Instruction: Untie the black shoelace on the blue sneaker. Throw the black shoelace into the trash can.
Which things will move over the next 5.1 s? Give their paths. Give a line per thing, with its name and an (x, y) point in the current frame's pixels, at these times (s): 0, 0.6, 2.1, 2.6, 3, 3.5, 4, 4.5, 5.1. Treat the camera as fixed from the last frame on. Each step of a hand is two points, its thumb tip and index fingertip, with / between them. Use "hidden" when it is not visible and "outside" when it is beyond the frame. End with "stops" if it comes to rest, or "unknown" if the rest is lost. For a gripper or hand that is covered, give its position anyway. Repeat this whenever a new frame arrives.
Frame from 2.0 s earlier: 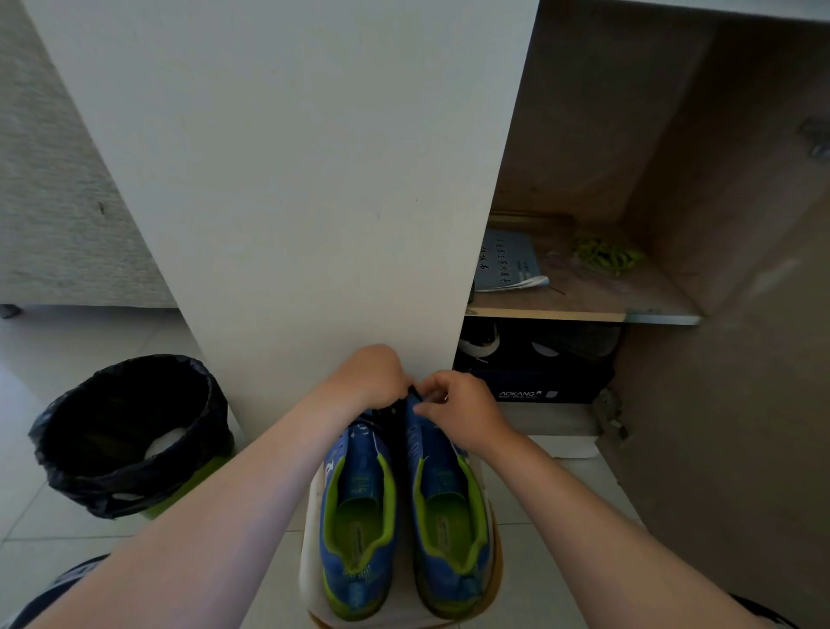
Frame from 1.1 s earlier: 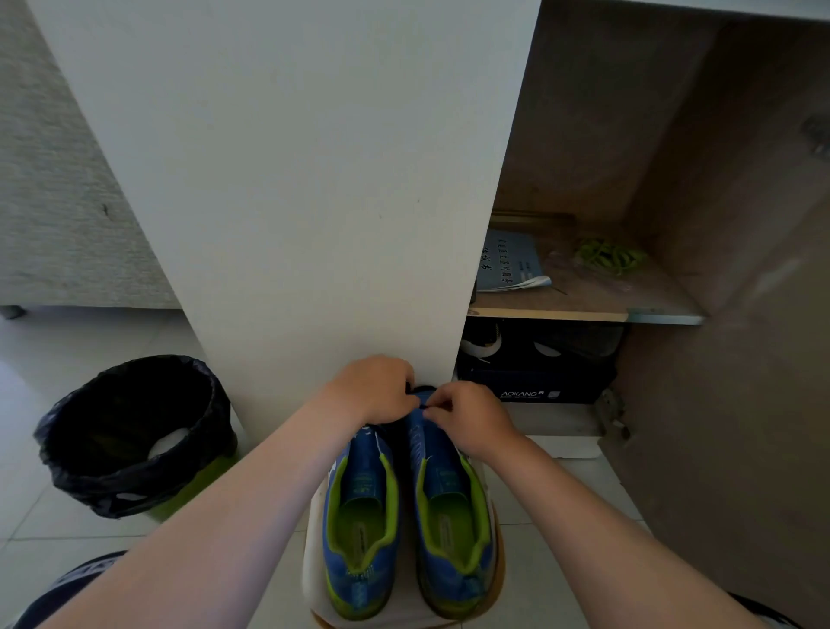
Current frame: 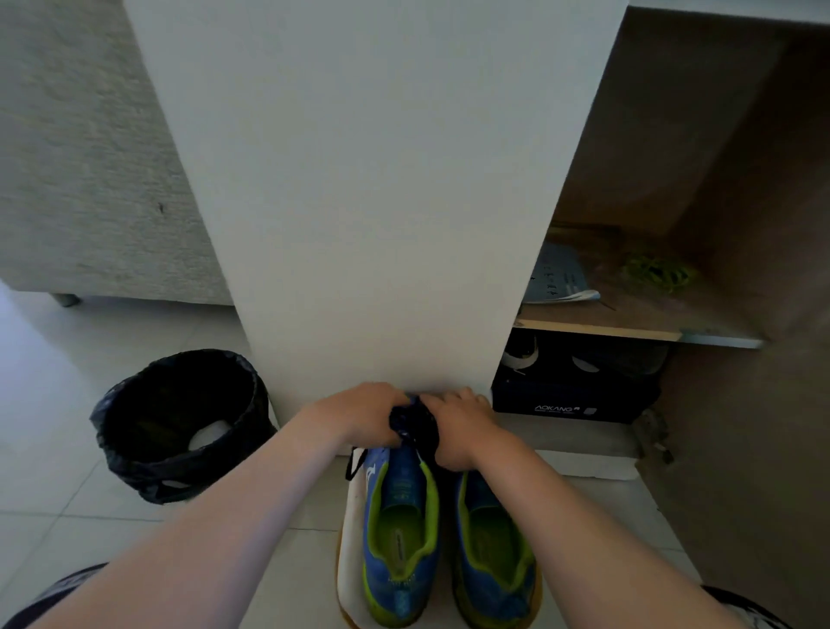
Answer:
black shoelace: (412, 421) (415, 386) (411, 341) (294, 311) (378, 376) (330, 351) (208, 344) (149, 419) hidden
left hand: (396, 440)/(404, 423) (433, 422)/(433, 367) (447, 310)/(443, 345) (310, 251)/(308, 271) (426, 397)/(421, 386) (345, 324)/(346, 360) (196, 341)/(179, 346) (127, 415)/(137, 393) (251, 353)/(257, 346)
right hand: (436, 451)/(423, 393) (417, 391)/(413, 390) (464, 336)/(434, 298) (437, 388)/(417, 381) (401, 345)/(379, 323) (310, 395)/(322, 345) (214, 367)/(207, 354) (164, 391)/(164, 362) (273, 359)/(262, 354)

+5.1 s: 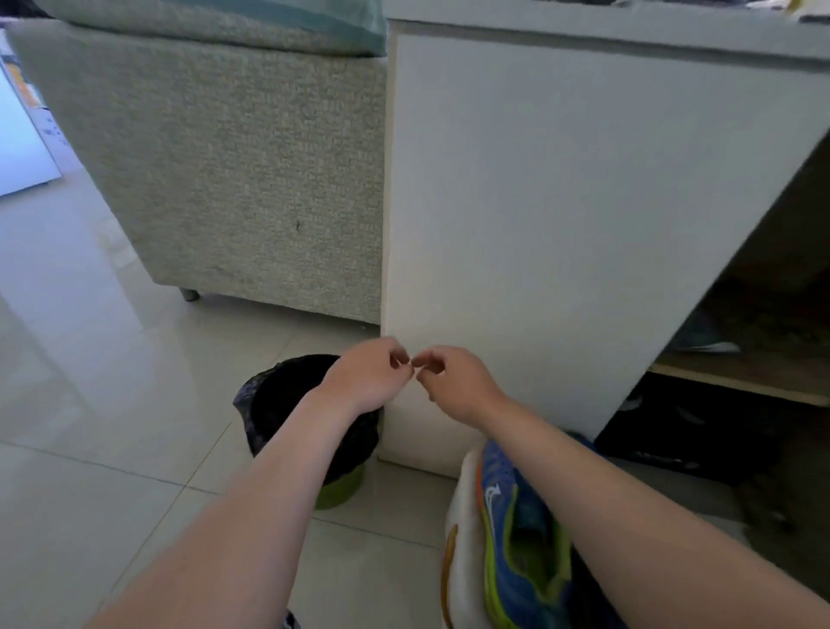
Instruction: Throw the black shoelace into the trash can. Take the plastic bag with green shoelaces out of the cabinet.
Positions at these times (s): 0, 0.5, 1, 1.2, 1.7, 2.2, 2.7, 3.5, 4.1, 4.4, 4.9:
clear plastic bag: (801, 331) (801, 331) (801, 331) (802, 328) (790, 351) (807, 391) (645, 466) (554, 431) (555, 439) (555, 408) (552, 408)
left hand: (410, 364)/(409, 359) (701, 378)/(698, 371) (776, 343)/(765, 314) (774, 346)/(760, 307) (757, 358)/(762, 362) (809, 345)/(817, 344) (614, 410)/(648, 401) (549, 472)/(534, 417) (547, 425)/(539, 388) (541, 412)/(543, 372) (526, 385)/(533, 373)
right hand: (422, 372)/(410, 366) (700, 377)/(681, 378) (817, 367)/(812, 336) (790, 364)/(782, 342) (785, 380)/(770, 377) (816, 373)/(817, 377) (670, 432)/(653, 414) (579, 414)/(579, 426) (577, 435)/(567, 410) (574, 406)/(563, 393) (575, 415)/(588, 418)

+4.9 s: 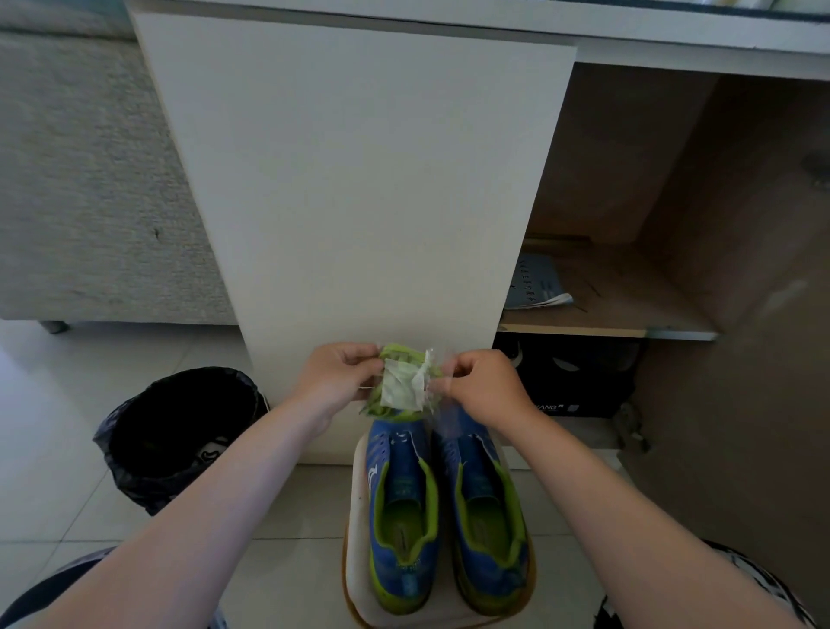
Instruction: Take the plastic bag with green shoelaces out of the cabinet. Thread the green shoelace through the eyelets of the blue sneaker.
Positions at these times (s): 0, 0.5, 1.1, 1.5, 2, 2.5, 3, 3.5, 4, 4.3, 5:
clear plastic bag: (405, 384) (397, 386) (416, 382) (409, 351) (411, 356) (336, 386) (161, 413) (172, 428) (184, 445) stops
green shoelace: hidden (416, 417) (417, 420) (406, 416) (406, 416) (406, 416) (406, 416) (406, 416) (401, 415) (418, 419) (433, 374)
left hand: (381, 366)/(386, 353) (371, 337)/(380, 341) (394, 366)/(389, 373) (376, 340)/(393, 345) (375, 355)/(377, 342) (308, 374)/(309, 369) (154, 418)/(142, 402) (236, 390)/(247, 395) (374, 409)/(385, 404) (405, 413)/(411, 389) (463, 362)/(454, 372)
right hand: (429, 386)/(439, 387) (458, 431)/(467, 433) (438, 369)/(436, 374) (421, 427)/(438, 361) (439, 366)/(438, 369) (383, 383)/(386, 385) (210, 401)/(224, 409) (264, 396)/(258, 397) (422, 408)/(406, 403) (433, 411)/(444, 421) (441, 320)/(435, 298)

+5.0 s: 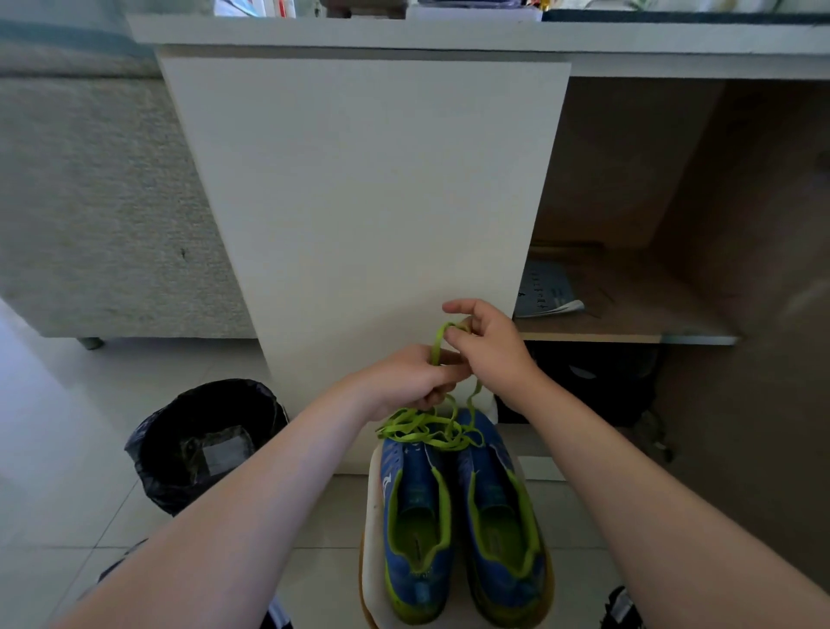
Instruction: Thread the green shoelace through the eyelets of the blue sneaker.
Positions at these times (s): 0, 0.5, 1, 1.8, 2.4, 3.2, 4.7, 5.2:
green shoelace: (444, 383) (432, 337) (409, 352) (416, 328) (416, 405) (376, 362) (411, 522) (411, 540)
green shoelace: (428, 432) (428, 432) (428, 432) (428, 432) (458, 436) (459, 449) stops
left hand: (472, 370)/(462, 380) (433, 298)/(436, 322) (393, 312)/(413, 329) (409, 299)/(423, 311) (446, 378)/(423, 405) (393, 324)/(392, 337) (399, 502)/(395, 505) (395, 528)/(393, 529)
right hand: (449, 329)/(444, 308) (448, 387)/(416, 374) (472, 342)/(459, 324) (436, 408)/(427, 414) (442, 383)/(449, 410) (436, 400)/(434, 426) (416, 542)/(394, 506) (437, 571)/(438, 581)

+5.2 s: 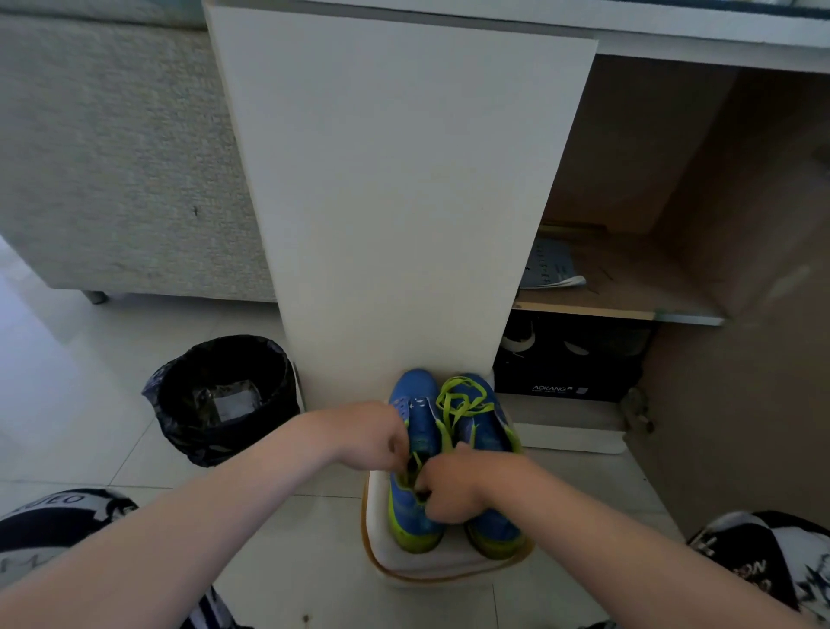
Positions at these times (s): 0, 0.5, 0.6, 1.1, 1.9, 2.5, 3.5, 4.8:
green shoelace: (414, 480) (442, 475) stops
green shoelace: (463, 401) (463, 401) (456, 397) (455, 384) (474, 361) (459, 361) (456, 381) (435, 394)
left hand: (402, 465)/(400, 468) (431, 391)/(439, 397) (442, 395)/(447, 401) (448, 372)/(451, 367) (407, 322)/(407, 330) (415, 351)/(418, 360) (425, 375)/(426, 374) (426, 399)/(425, 403)
right hand: (439, 502)/(440, 511) (478, 394)/(463, 393) (466, 402)/(453, 393) (452, 366)/(454, 375) (502, 368)/(508, 378) (467, 363)/(474, 377) (445, 376)/(446, 378) (438, 395)/(432, 398)

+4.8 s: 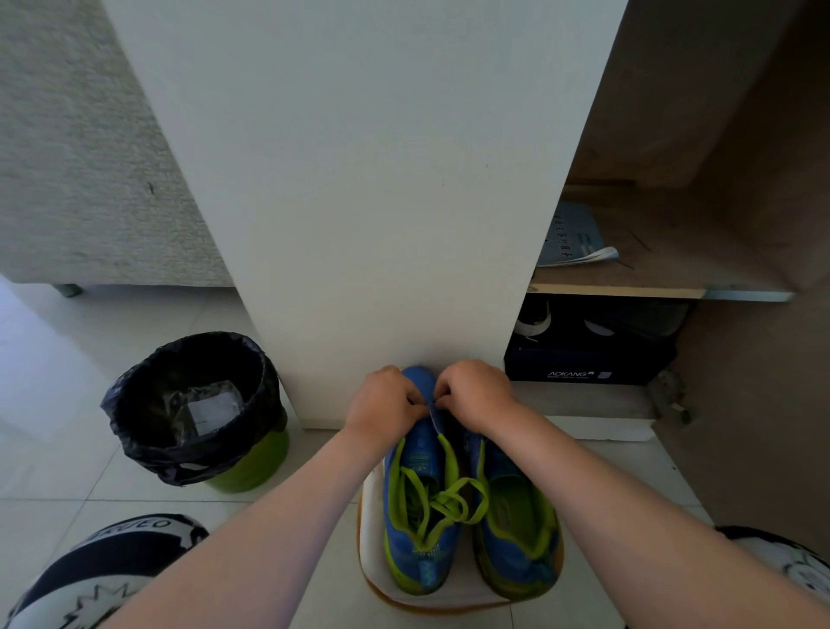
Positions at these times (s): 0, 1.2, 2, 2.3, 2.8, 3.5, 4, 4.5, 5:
green shoelace: (434, 406) (389, 384) (387, 401) (386, 364) (385, 384) (389, 380) (438, 386) (437, 408) (430, 410)
left hand: (425, 405)/(424, 410) (341, 310)/(347, 312) (334, 361)/(338, 369) (358, 323)/(348, 344) (344, 306)/(337, 324) (408, 341)/(381, 361) (371, 356)/(373, 375) (395, 352)/(393, 372) (408, 404)/(394, 390)
right hand: (439, 399)/(432, 402) (430, 416)/(416, 391) (418, 417)/(400, 395) (428, 401)/(417, 388) (425, 382)/(446, 402) (392, 373)/(375, 349) (485, 374)/(483, 360) (415, 377)/(400, 376) (421, 387)/(410, 384)

